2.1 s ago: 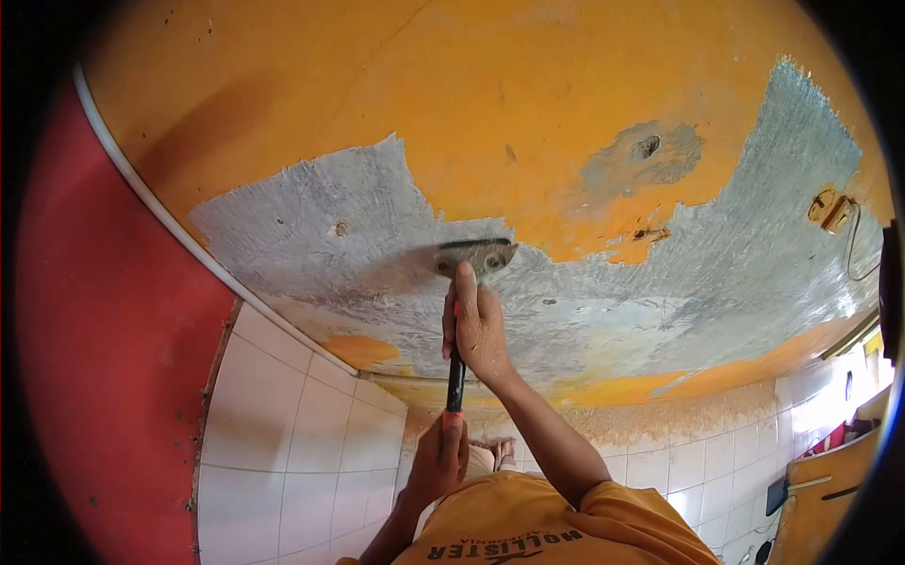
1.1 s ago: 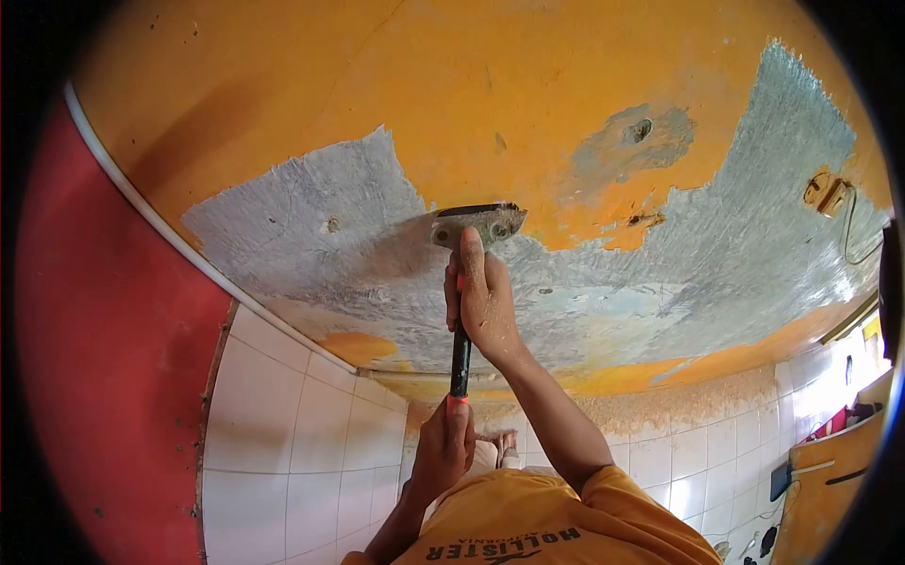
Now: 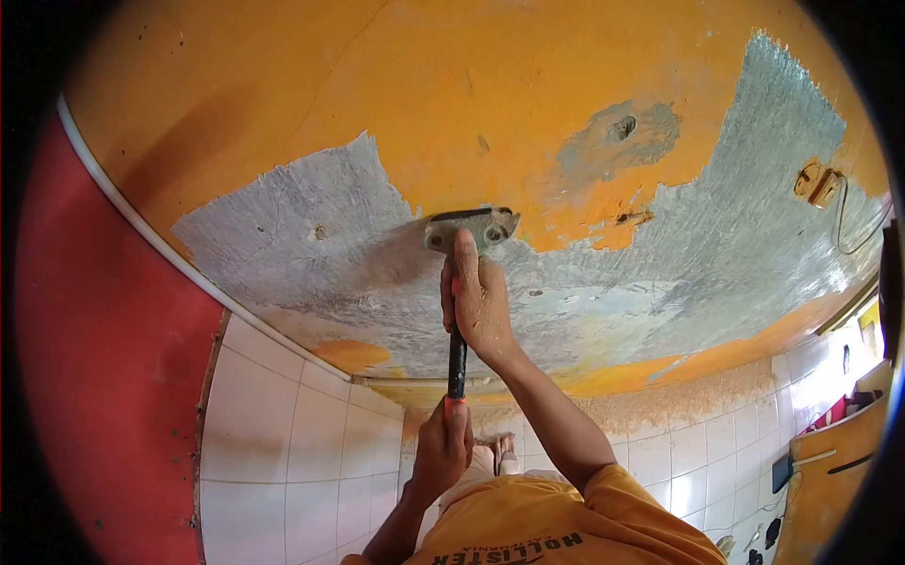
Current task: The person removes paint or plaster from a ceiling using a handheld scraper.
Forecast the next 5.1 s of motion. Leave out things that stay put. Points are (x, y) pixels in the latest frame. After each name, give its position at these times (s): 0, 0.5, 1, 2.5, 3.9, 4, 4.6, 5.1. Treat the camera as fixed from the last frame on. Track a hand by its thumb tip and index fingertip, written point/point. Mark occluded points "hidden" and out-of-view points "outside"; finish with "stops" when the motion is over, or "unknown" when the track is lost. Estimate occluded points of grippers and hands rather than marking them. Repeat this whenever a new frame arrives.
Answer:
metal scraper with black and orange handle: (458, 338) (462, 351) (468, 358) (477, 358) (475, 349) (471, 333) (477, 358) (477, 341)
left hand: (458, 409)/(468, 434) (464, 407)/(473, 432) (468, 413)/(480, 436) (479, 416)/(486, 438) (479, 408)/(487, 434) (473, 401)/(480, 425) (481, 418)/(490, 439) (477, 409)/(485, 431)
right hand: (470, 233)/(455, 303) (469, 249)/(455, 319) (474, 261)/(463, 323) (482, 263)/(472, 321) (480, 249)/(473, 310) (479, 226)/(467, 299) (481, 259)/(471, 309) (487, 238)/(471, 293)

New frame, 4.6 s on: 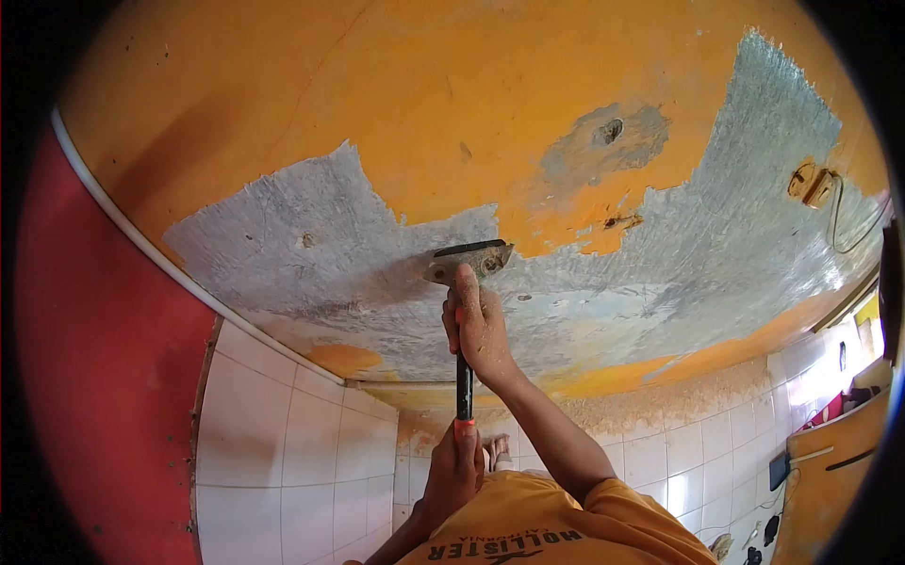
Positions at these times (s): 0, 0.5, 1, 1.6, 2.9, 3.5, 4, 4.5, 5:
metal scraper with black and orange handle: (464, 364) (463, 348) (468, 363) (466, 336) (445, 348) (416, 350) (412, 355) (410, 349) (404, 342)
left hand: (469, 424)/(479, 445) (465, 415)/(474, 437) (472, 420)/(477, 439) (469, 410)/(477, 428) (450, 406)/(462, 428) (423, 410)/(432, 436) (421, 414)/(428, 435) (417, 415)/(424, 433) (413, 413)/(425, 422)
right hand: (466, 266)/(457, 316) (471, 246)/(457, 300) (472, 264)/(462, 322) (475, 232)/(462, 302) (438, 245)/(433, 306) (411, 243)/(407, 314) (408, 250)/(403, 318) (407, 250)/(404, 317) (399, 231)/(393, 303)

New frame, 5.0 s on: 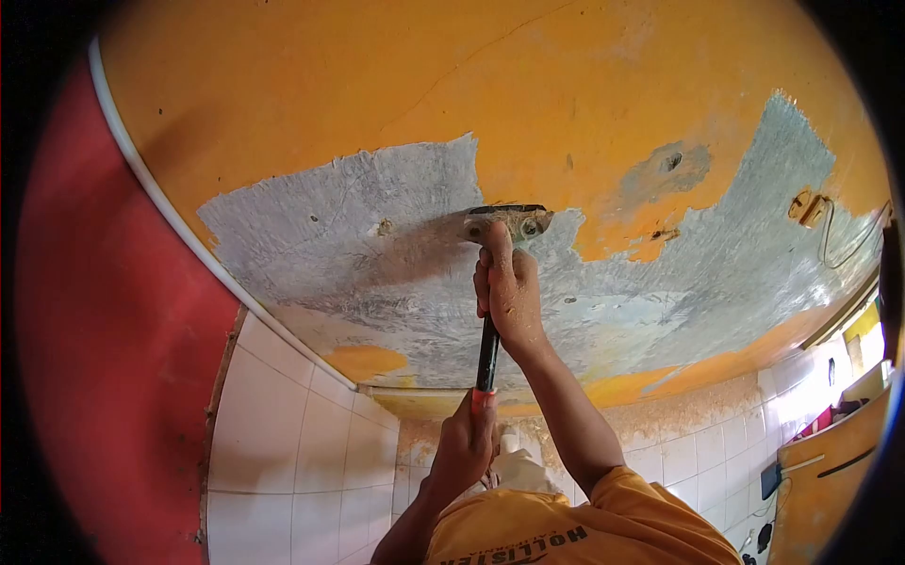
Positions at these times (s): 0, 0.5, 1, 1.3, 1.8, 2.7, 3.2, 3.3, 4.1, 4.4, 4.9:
metal scraper with black and orange handle: (491, 331) (485, 342) (481, 334) (479, 340) (480, 323) (485, 335) (486, 317) (485, 326) (482, 325) (477, 307) (480, 308)
left hand: (490, 402)/(495, 412) (488, 406)/(494, 428) (483, 404)/(488, 419) (479, 405)/(482, 421) (481, 393)/(488, 418) (490, 400)/(495, 417) (488, 392)/(493, 411) (485, 393)/(489, 411) (484, 396)/(489, 414) (477, 384)/(482, 404) (484, 387)/(486, 410)
right hand: (503, 224)/(485, 293) (490, 237)/(479, 300) (490, 232)/(480, 299) (483, 231)/(472, 289) (480, 211)/(469, 272) (481, 224)/(473, 279) (492, 200)/(480, 266) (489, 218)/(481, 284) (487, 214)/(477, 285) (487, 192)/(474, 267) (483, 188)/(471, 244)

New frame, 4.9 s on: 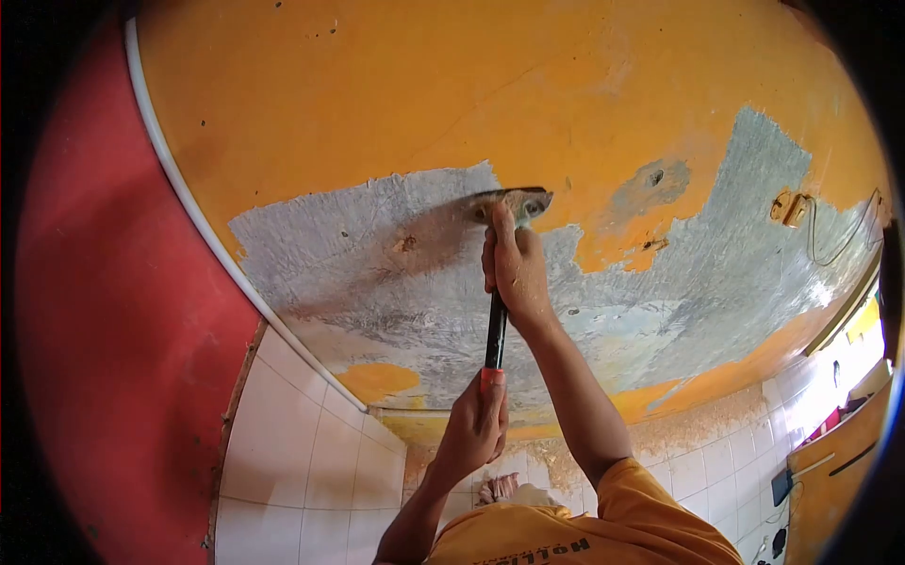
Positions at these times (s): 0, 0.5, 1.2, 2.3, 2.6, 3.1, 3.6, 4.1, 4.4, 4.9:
metal scraper with black and orange handle: (498, 307) (500, 289) (507, 293) (515, 301) (519, 322) (518, 290) (518, 308) (515, 306) (513, 303) (505, 281)
left hand: (502, 377)/(504, 401) (499, 365)/(505, 394) (501, 365)/(510, 393) (510, 370)/(518, 397) (512, 386)/(520, 412) (511, 365)/(519, 391) (512, 375)/(518, 400) (511, 369)/(518, 396) (512, 372)/(516, 397) (502, 357)/(506, 386)
right hand: (499, 204)/(488, 253) (505, 180)/(490, 240) (514, 191)/(503, 256) (521, 198)/(510, 248) (525, 226)/(514, 266) (530, 191)/(515, 254) (528, 209)/(515, 268) (520, 204)/(512, 264) (519, 196)/(510, 254) (512, 176)/(499, 236)

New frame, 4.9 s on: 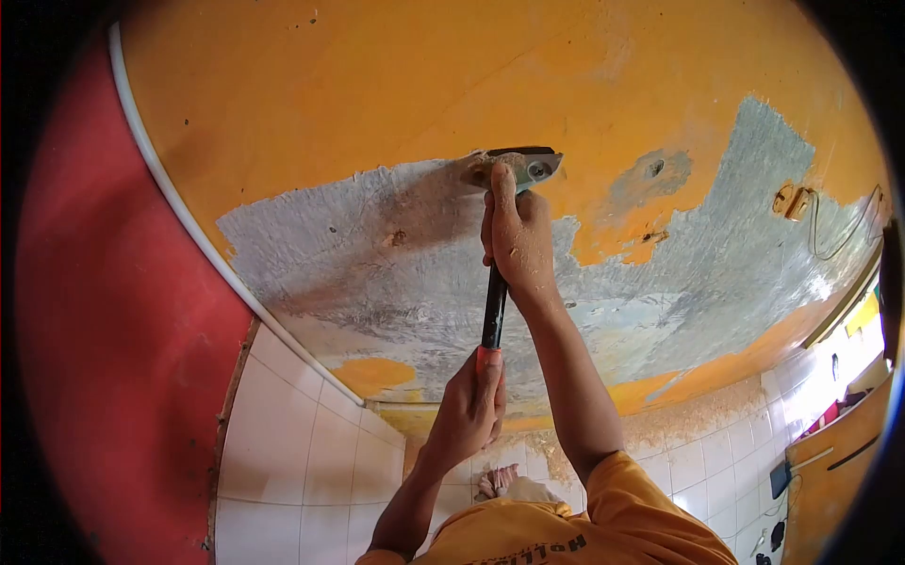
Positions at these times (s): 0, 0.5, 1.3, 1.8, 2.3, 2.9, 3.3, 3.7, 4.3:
metal scraper with black and orange handle: (498, 277) (506, 298) (512, 274) (499, 387) (519, 341) (569, 334) (558, 338) (559, 329) (568, 333)
left hand: (495, 356)/(500, 386) (501, 368)/(510, 394) (502, 349)/(513, 376) (492, 422)/(506, 462) (528, 375)/(540, 375) (564, 291)/(575, 292) (559, 285)/(568, 293) (553, 272)/(568, 286) (562, 273)/(577, 288)
right hand: (504, 167)/(490, 230) (516, 185)/(499, 241) (515, 160)/(503, 221) (489, 374)/(499, 374) (556, 376)/(550, 360) (580, 406)/(572, 374) (559, 416)/(562, 379) (566, 418)/(569, 380) (579, 415)/(576, 383)

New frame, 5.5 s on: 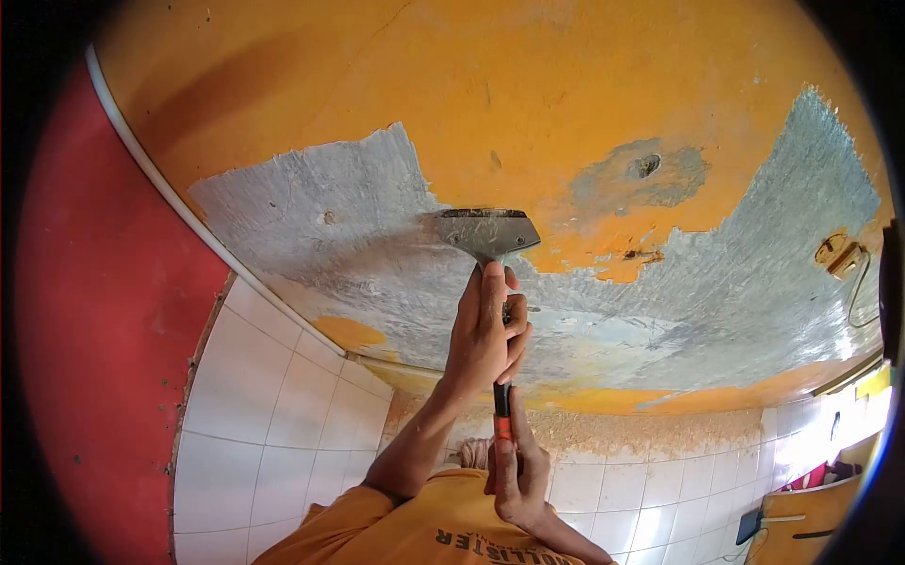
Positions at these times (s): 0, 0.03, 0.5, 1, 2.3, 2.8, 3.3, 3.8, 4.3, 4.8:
metal scraper with black and orange handle: (499, 346) (499, 347) (494, 357) (482, 344) (450, 343) (443, 336) (463, 353) (490, 349) (492, 341) (480, 334)
left hand: (491, 265)/(519, 286) (490, 268)/(518, 288) (485, 283)/(511, 303) (475, 266)/(498, 291) (468, 275)/(474, 287) (461, 264)/(470, 289) (462, 282)/(474, 307) (476, 274)/(498, 299) (472, 272)/(505, 282) (456, 258)/(491, 276)
right hand: (503, 440)/(510, 398) (502, 441)/(510, 398) (496, 440)/(507, 397) (482, 440)/(497, 394) (434, 425)/(461, 384) (427, 425)/(454, 381) (462, 430)/(480, 389) (501, 429)/(510, 385) (509, 424)/(512, 377) (499, 426)/(499, 375)

